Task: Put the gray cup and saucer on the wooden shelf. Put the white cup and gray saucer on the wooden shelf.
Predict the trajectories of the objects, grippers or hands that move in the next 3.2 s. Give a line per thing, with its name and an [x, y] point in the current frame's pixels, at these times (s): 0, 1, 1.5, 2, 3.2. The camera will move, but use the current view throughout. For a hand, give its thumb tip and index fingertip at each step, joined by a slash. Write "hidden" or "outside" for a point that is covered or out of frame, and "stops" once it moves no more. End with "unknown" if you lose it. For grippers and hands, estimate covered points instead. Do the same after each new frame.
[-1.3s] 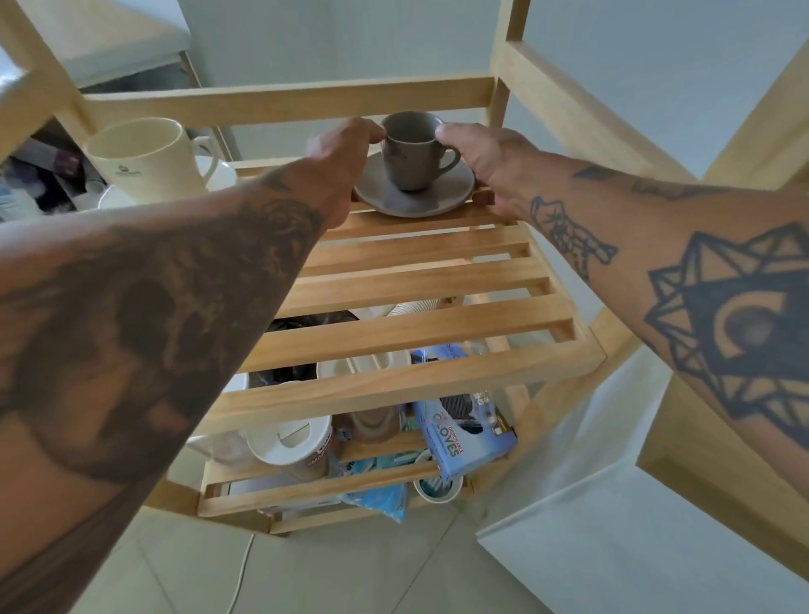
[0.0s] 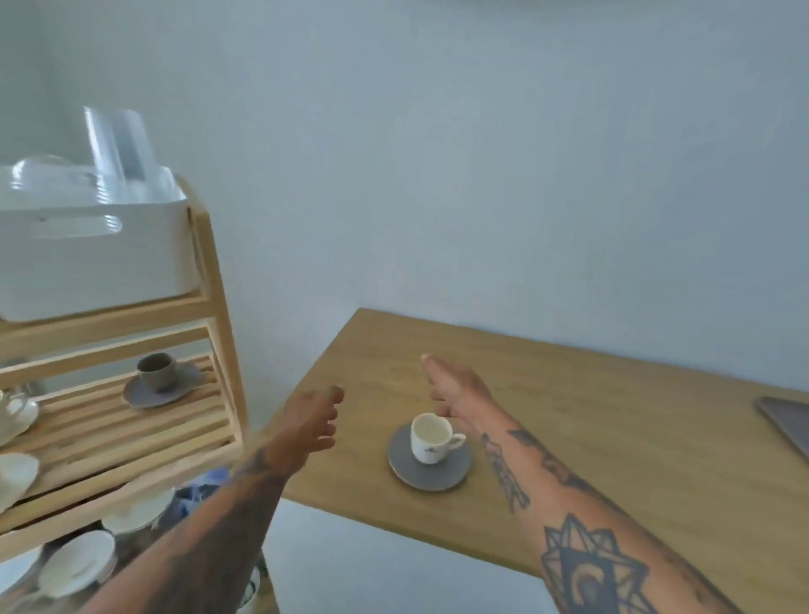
white cup with gray saucer: [430, 449] [430, 431] [360, 432] [120, 494] [147, 426]
left hand: [343, 391]/[345, 405] [419, 405]/[424, 402] [343, 397]/[346, 395] [94, 466]/[102, 456] [132, 415]/[142, 407]
right hand: [422, 354]/[420, 360] [449, 413]/[449, 413] [382, 395]/[389, 395] [148, 448]/[164, 448] [166, 403]/[179, 400]

